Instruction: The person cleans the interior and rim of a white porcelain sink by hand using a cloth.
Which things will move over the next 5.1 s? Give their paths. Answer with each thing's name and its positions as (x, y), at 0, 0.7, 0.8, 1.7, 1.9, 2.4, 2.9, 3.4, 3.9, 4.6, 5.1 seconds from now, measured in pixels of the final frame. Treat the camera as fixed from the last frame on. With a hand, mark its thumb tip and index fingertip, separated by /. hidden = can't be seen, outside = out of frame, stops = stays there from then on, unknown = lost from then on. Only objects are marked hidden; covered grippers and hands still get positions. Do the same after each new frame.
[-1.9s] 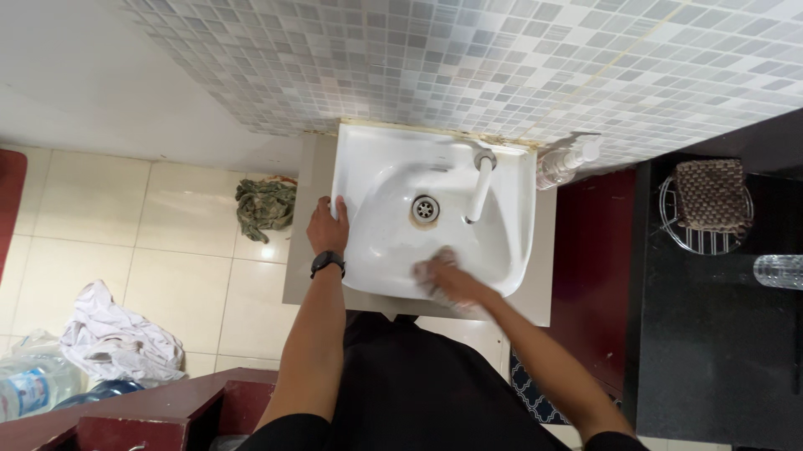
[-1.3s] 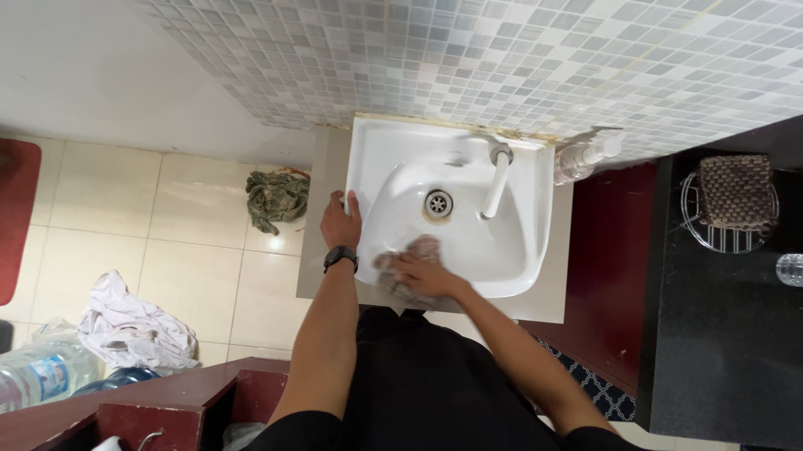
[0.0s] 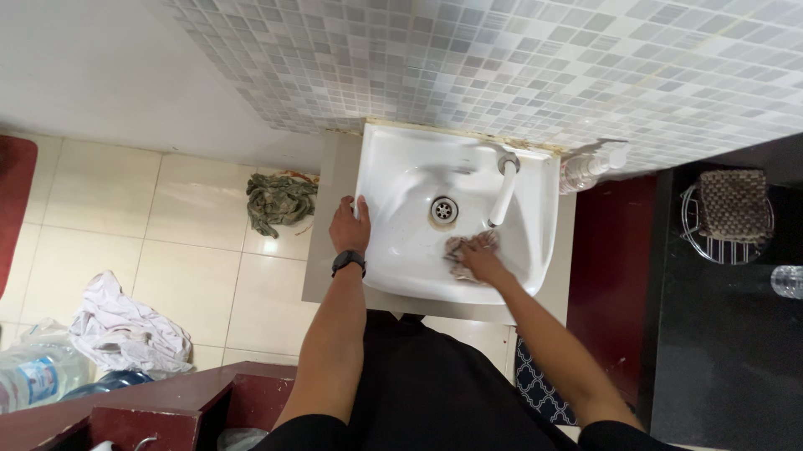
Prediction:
brown patterned cloth: (470, 254) (408, 184) (416, 175) (388, 161) (433, 161) (417, 152) (379, 153) (393, 149) (428, 158) (410, 165) (460, 166)
right hand: (456, 260)/(456, 238) (413, 174)/(410, 170) (420, 173)/(434, 164) (388, 171)/(376, 146) (435, 167)/(425, 143) (404, 156)/(416, 133) (365, 166)/(367, 140) (390, 173)/(379, 148) (405, 181)/(418, 149) (404, 174)/(407, 153) (455, 179)/(457, 153)

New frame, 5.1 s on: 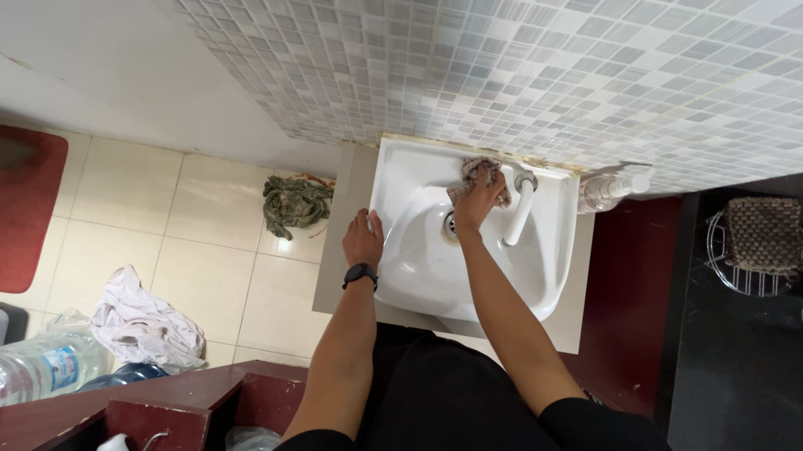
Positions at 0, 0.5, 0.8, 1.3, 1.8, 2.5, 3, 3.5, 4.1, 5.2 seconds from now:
brown patterned cloth: (481, 183) (395, 206) (394, 252) (469, 252) (434, 200) (420, 248) (416, 272) (475, 250) (435, 214) (432, 261)
right hand: (474, 196)/(479, 170) (401, 215)/(395, 199) (397, 253)/(401, 232) (458, 255)/(459, 243) (437, 190)/(432, 191) (424, 243)/(417, 235) (417, 280)/(416, 274) (475, 262)/(475, 245) (438, 211)/(440, 199) (438, 263)/(429, 251)

